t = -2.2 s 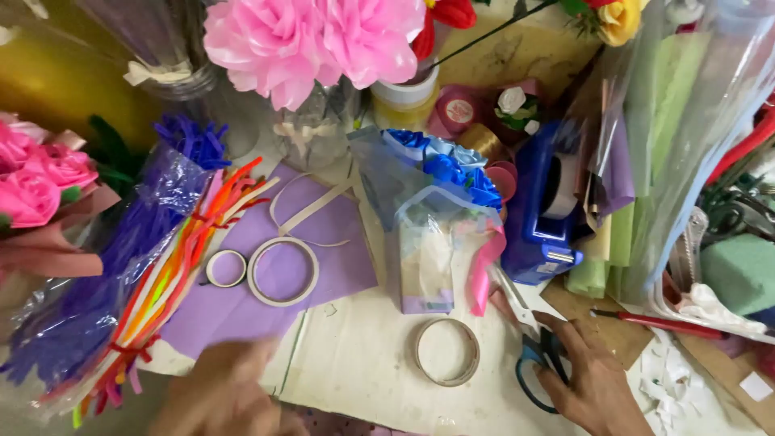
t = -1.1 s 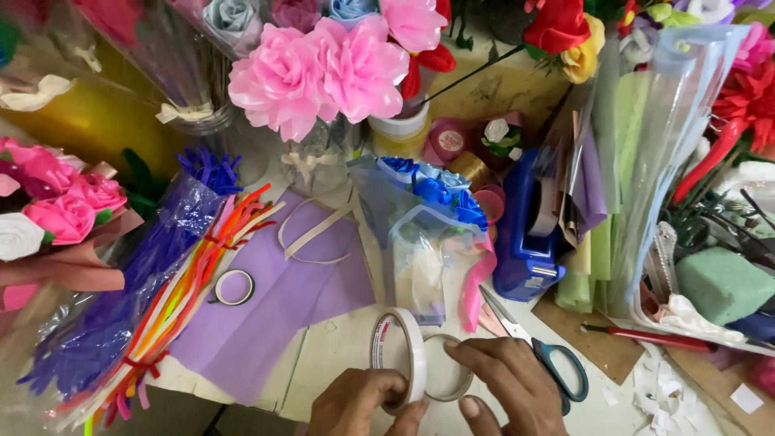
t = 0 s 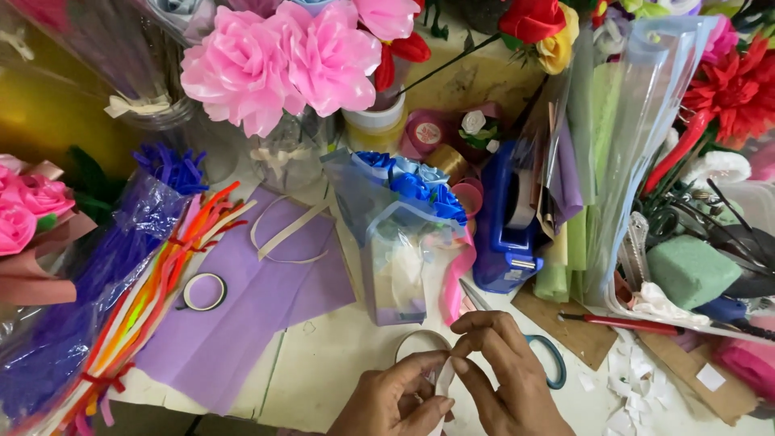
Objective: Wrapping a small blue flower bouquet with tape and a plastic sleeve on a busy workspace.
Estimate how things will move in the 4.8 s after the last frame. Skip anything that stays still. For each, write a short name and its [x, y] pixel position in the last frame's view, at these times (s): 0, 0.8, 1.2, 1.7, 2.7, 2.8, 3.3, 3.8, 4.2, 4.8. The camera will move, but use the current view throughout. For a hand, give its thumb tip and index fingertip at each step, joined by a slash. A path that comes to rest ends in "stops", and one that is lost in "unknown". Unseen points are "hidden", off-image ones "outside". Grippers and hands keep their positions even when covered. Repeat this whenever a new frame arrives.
white double-sided tape roll: [441, 388] [437, 400] [443, 385] [439, 374] [435, 366] [434, 366] [434, 367] [434, 372] [439, 385] [435, 375]
blue-handled scissors: [521, 339] [506, 331] [507, 338] [529, 337] [518, 408] [517, 409] [522, 412] [519, 414] [515, 411] [537, 397]
small white tape piece: hidden hidden hidden hidden hidden hidden hidden [453, 367] [454, 361] [439, 335]
left hand: [448, 404]/[458, 360] [446, 398]/[454, 363] [453, 386]/[459, 346] [449, 376]/[460, 344] [443, 381]/[459, 353] [445, 381]/[460, 354] [449, 389]/[462, 360] [437, 394]/[458, 363] [441, 397]/[459, 358] [432, 386]/[440, 328]
right hand: [459, 356]/[458, 362] [508, 339]/[505, 323] [533, 393]/[544, 352] [558, 373]/[565, 347] outside/[558, 426] outside/[553, 427] [550, 434]/[562, 431] [547, 432]/[552, 422] outside/[554, 403] outside/[569, 392]

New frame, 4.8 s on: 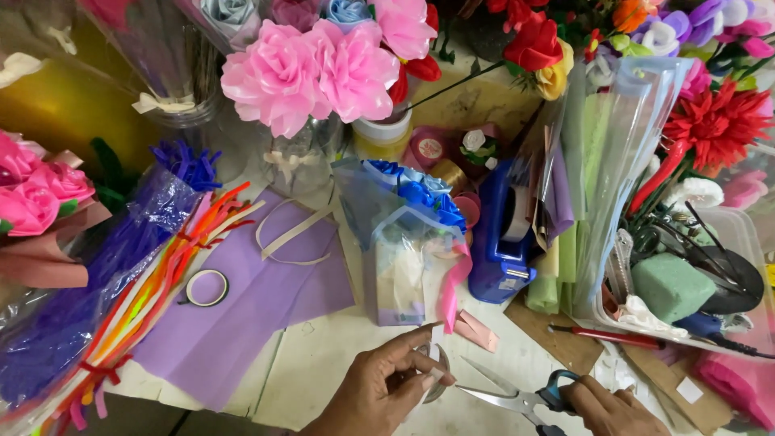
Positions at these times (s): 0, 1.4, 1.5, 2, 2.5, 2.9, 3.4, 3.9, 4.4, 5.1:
white double-sided tape roll: [432, 371] [466, 338] [471, 332] [467, 313] [486, 332] [324, 303] [312, 296] stops
blue-handled scissors: [526, 402] [526, 379] [525, 373] [517, 354] [543, 353] [508, 344] stops
small white tape piece: [437, 333] [494, 297] [493, 293] hidden hidden hidden [358, 290] hidden hidden [363, 329]
short white tape strip: hidden hidden hidden hidden hidden hidden [373, 306] [390, 332] [408, 359] [383, 351]
left hand: [430, 381]/[438, 327] [466, 346]/[495, 290] [465, 340]/[495, 282] [466, 323]/[492, 266] [460, 352]/[487, 288] [319, 336]/[299, 285] [372, 353]/[356, 280] [396, 394]/[384, 308] [396, 380]/[392, 316] [371, 354]/[373, 324]
right hand: outside/[556, 399] [541, 417]/[559, 394] [541, 410]/[559, 392] [533, 388]/[544, 365] [535, 389]/[550, 365] [525, 373]/[539, 343] [514, 362]/[522, 344] [406, 355]/[402, 351] [420, 368]/[420, 368] [418, 352]/[406, 336]

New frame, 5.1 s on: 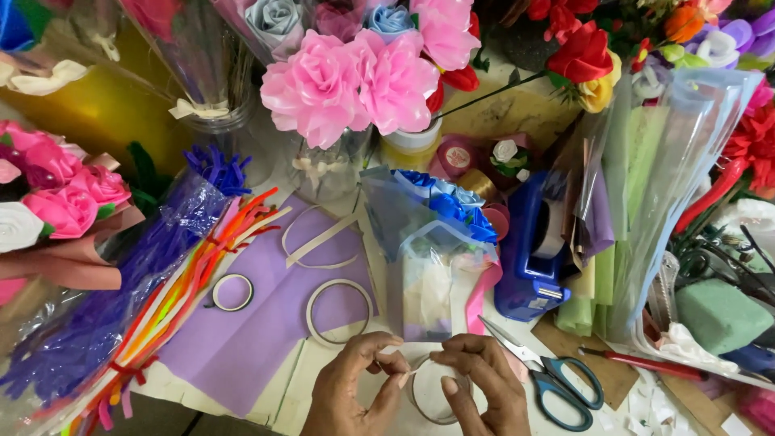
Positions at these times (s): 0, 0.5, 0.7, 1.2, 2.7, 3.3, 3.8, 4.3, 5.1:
small white tape piece: [389, 349] [361, 314] [375, 299] [389, 284] [393, 298] [412, 288] [424, 297] [432, 293] [448, 298]
short white tape strip: [409, 373] [401, 348] [410, 337] [417, 323] [400, 332] [415, 329] [421, 331] [421, 329] hidden
left hand: [396, 376]/[399, 345] [380, 352]/[370, 316] [391, 339]/[379, 299] [404, 328]/[391, 284] [392, 330]/[394, 308] [411, 317]/[415, 290] [415, 321]/[426, 296] [417, 314]/[429, 298] [406, 313]/[435, 308]
right hand: [447, 377]/[433, 357] [432, 336]/[435, 333] [441, 333]/[449, 338] [447, 333]/[448, 340] [449, 335]/[452, 343] [453, 333]/[456, 339] [450, 333]/[456, 341] [447, 334]/[453, 341] [452, 358]/[455, 344]

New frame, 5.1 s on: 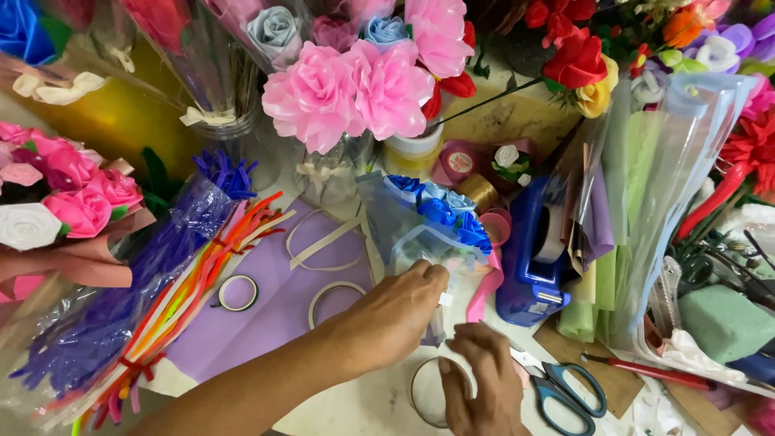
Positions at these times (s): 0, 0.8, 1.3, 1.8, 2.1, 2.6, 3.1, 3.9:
small wrapped blue flower bouquet: [425, 248] [428, 250] [425, 250] [425, 251] [425, 250] [425, 250] [438, 252] [443, 226]
small white tape piece: [446, 299] [454, 305] hidden hidden hidden [361, 255] [374, 254] [378, 222]
short white tape strip: hidden hidden hidden hidden hidden [420, 315] [439, 314] [455, 294]
left hand: [404, 314]/[432, 308] [412, 319]/[439, 310] [413, 327]/[441, 326] [420, 319]/[445, 312] [423, 320]/[428, 277] [389, 284]/[363, 253] [413, 280]/[379, 252] [435, 260]/[374, 226]
right hand: [448, 359]/[451, 344] [426, 367]/[426, 341] [426, 369]/[425, 363] [422, 371]/[418, 354] [420, 367]/[417, 336] [421, 368]/[421, 330] [446, 359]/[445, 322] [454, 313]/[458, 279]

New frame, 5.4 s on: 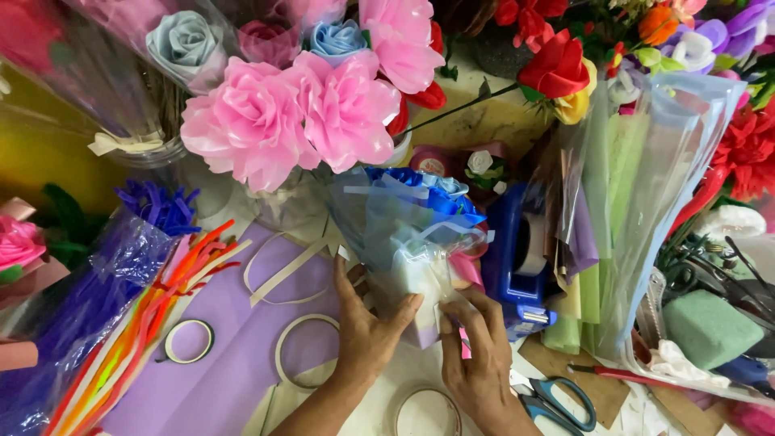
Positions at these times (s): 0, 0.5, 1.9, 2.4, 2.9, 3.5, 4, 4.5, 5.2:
right hand: [450, 317]/[445, 305] [449, 319]/[446, 307] [460, 327]/[455, 321] [436, 330]/[446, 331] [434, 331]/[445, 334] [434, 330]/[438, 328] [445, 323]/[433, 323] [435, 329]/[433, 325] [441, 328]/[439, 327]

